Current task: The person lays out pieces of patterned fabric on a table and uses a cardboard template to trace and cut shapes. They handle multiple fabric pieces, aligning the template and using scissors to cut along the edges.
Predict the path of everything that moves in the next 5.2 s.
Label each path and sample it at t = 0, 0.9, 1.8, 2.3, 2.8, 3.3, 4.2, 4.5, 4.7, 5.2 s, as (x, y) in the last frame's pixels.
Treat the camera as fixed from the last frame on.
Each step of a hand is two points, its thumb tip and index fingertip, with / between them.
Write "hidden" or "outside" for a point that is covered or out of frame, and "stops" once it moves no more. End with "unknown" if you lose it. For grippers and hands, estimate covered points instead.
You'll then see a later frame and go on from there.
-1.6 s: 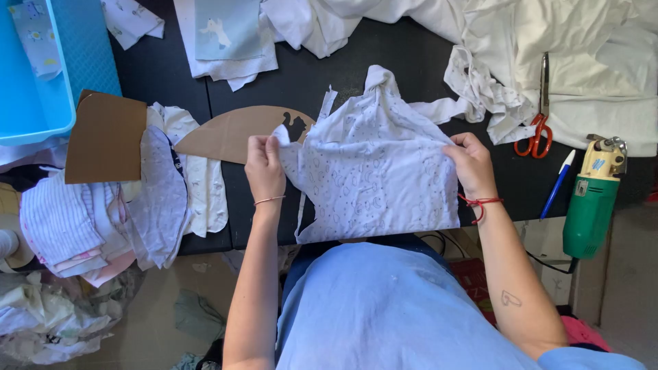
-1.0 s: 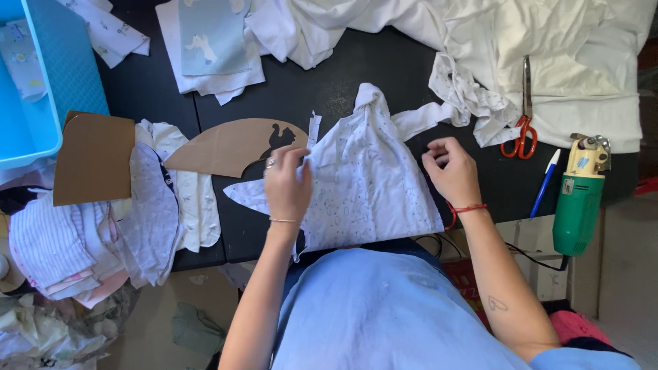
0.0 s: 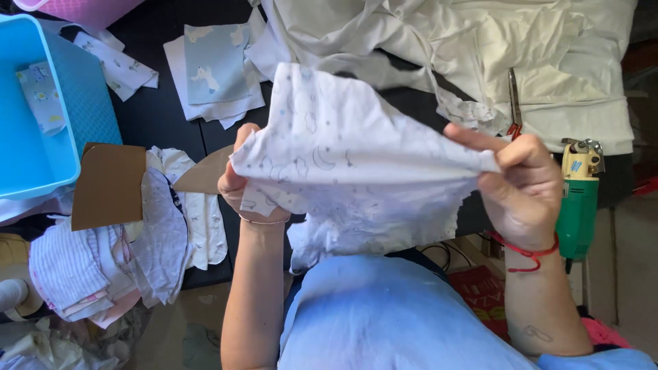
white fabric with small grey print: (344, 159) (346, 209) (348, 187) (341, 183) (341, 187) (339, 200) (350, 196) (332, 203) (331, 222) (344, 227)
left hand: (257, 162)/(270, 151) (333, 199)/(326, 198) (349, 197)/(346, 198) (330, 185)/(336, 187) (330, 188)/(327, 188) (319, 182)/(321, 180) (339, 206)/(326, 207) (302, 205)/(308, 212) (317, 212)/(315, 217) (248, 231)/(246, 235)
right hand: (488, 175)/(505, 176) (390, 207)/(384, 196) (361, 181)/(358, 173) (354, 167)/(361, 159) (344, 175)/(348, 176) (330, 211)/(333, 204) (366, 154)/(376, 131) (365, 173)/(371, 158) (335, 216)/(329, 169) (426, 201)/(414, 189)

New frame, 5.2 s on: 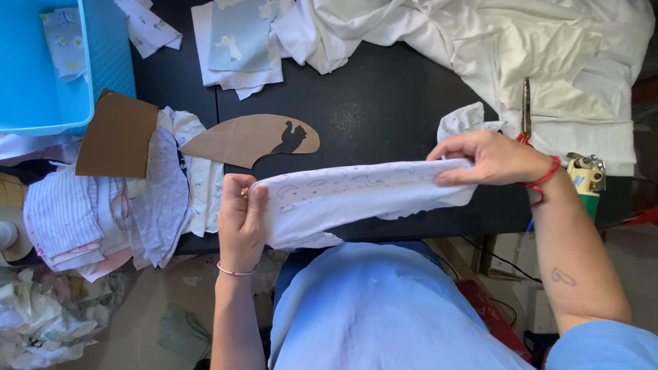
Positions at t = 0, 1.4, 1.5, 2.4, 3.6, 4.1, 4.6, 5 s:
white fabric with small grey print: (355, 197) (325, 169) (325, 168) (328, 168) (326, 203) stops
white fabric offcut: hidden hidden hidden hidden (342, 126) (242, 211) outside outside
red-handled scissors: (525, 123) (520, 162) (511, 176) (354, 170) (452, 178) (456, 159) (459, 144) (433, 168)
left hand: (260, 186)/(256, 193) (319, 112)/(318, 115) (309, 108)/(321, 115) (322, 87)/(335, 92) (317, 173)/(306, 166) (174, 259)/(169, 242) outside (254, 238)/(247, 246)
right hand: (439, 183)/(428, 171) (512, 181)/(513, 171) (497, 198)/(503, 196) (362, 205)/(360, 171) (438, 202)/(450, 194) unknown

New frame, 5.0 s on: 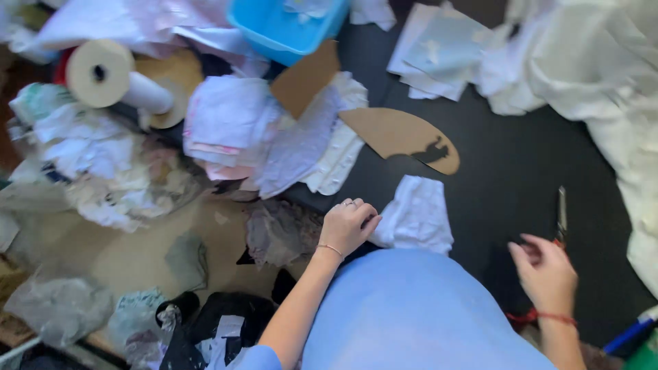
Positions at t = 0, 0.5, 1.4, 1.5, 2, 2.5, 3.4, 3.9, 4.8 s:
white fabric with small grey print: (416, 218) (417, 236) (533, 192) (523, 189) (498, 197) (522, 200) (495, 203) (499, 198) (504, 181)
left hand: (377, 216)/(370, 219) (386, 238)/(382, 222) (513, 127)/(552, 92) (466, 181)/(469, 174) (417, 240)/(404, 237) (450, 96)/(451, 97) (407, 264)/(414, 261) (414, 254)/(419, 251) (418, 245)/(426, 244)
right hand: (515, 247)/(523, 238) (453, 245)/(456, 250) (642, 113)/outside (598, 166)/(633, 135) (519, 259)/(527, 262) outside (526, 287)/(534, 282) (545, 296)/(548, 283) (539, 290)/(537, 281)

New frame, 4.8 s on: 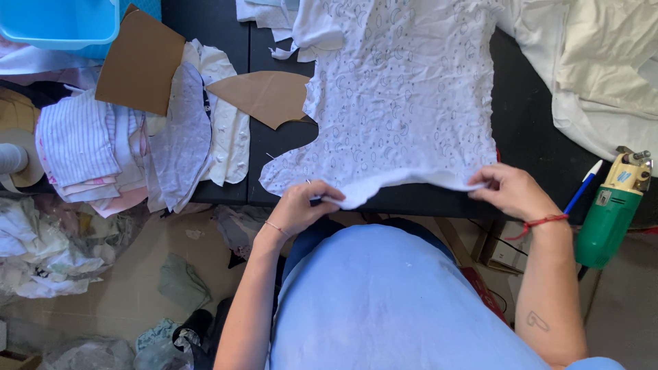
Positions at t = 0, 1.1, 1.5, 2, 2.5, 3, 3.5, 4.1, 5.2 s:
white fabric with small grey print: (401, 103) (404, 115) (404, 115) (404, 115) (404, 115) (404, 115) (404, 115) (404, 115) (419, 137)
curved cardboard template with puma logo: (265, 98) (254, 71) (346, 158) (351, 178) (357, 178) (404, 166) (402, 158) (584, 139) (599, 139)
left hand: (335, 205)/(342, 201) (240, 84)/(231, 77) (367, 212)/(375, 188) (291, 186)/(286, 171) (301, 187)/(293, 190) (284, 186)/(271, 187) (281, 183)/(276, 180) (348, 226)/(335, 218) (326, 270)/(332, 286)
right hand: (473, 196)/(469, 188) (464, 194)/(460, 190) (402, 175)/(409, 157) (410, 196)/(410, 177) (411, 201)/(414, 190) (443, 185)/(444, 179) (438, 155)/(444, 142) (597, 173)/(622, 170) (522, 290)/(537, 295)

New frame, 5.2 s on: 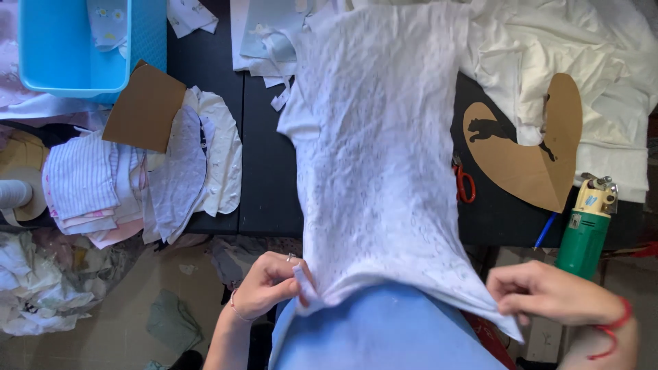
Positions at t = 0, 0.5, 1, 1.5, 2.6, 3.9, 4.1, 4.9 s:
white fabric with small grey print: (378, 164) (374, 97) (380, 110) (380, 176) (314, 294) outside stops
left hand: (299, 286)/(308, 304) (326, 86)/(283, 33) (342, 175)/(336, 167) (348, 184)/(344, 172) outside outside (266, 359)/(256, 352) (260, 342)/(262, 336)
right hand: (494, 307)/(509, 312) (470, 87)/(490, 60) (433, 188)/(434, 188) (417, 173)/(424, 152) outside (266, 361)/(265, 349) (267, 304)/(270, 295) (247, 255)/(248, 253)

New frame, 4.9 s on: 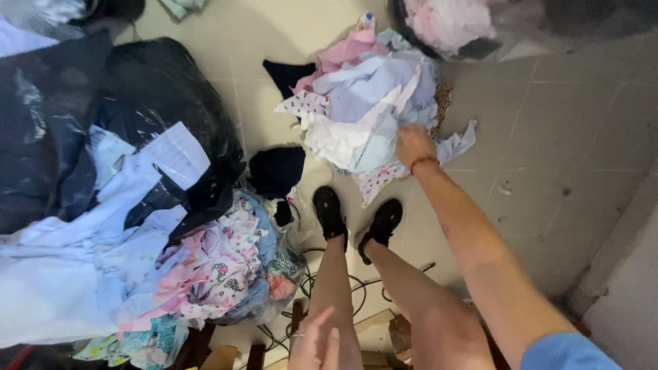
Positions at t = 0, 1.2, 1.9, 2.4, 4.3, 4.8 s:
light blue fabric with red and navy print: (382, 142) hidden hidden hidden outside outside
left hand: (334, 329)/(332, 307) outside unknown

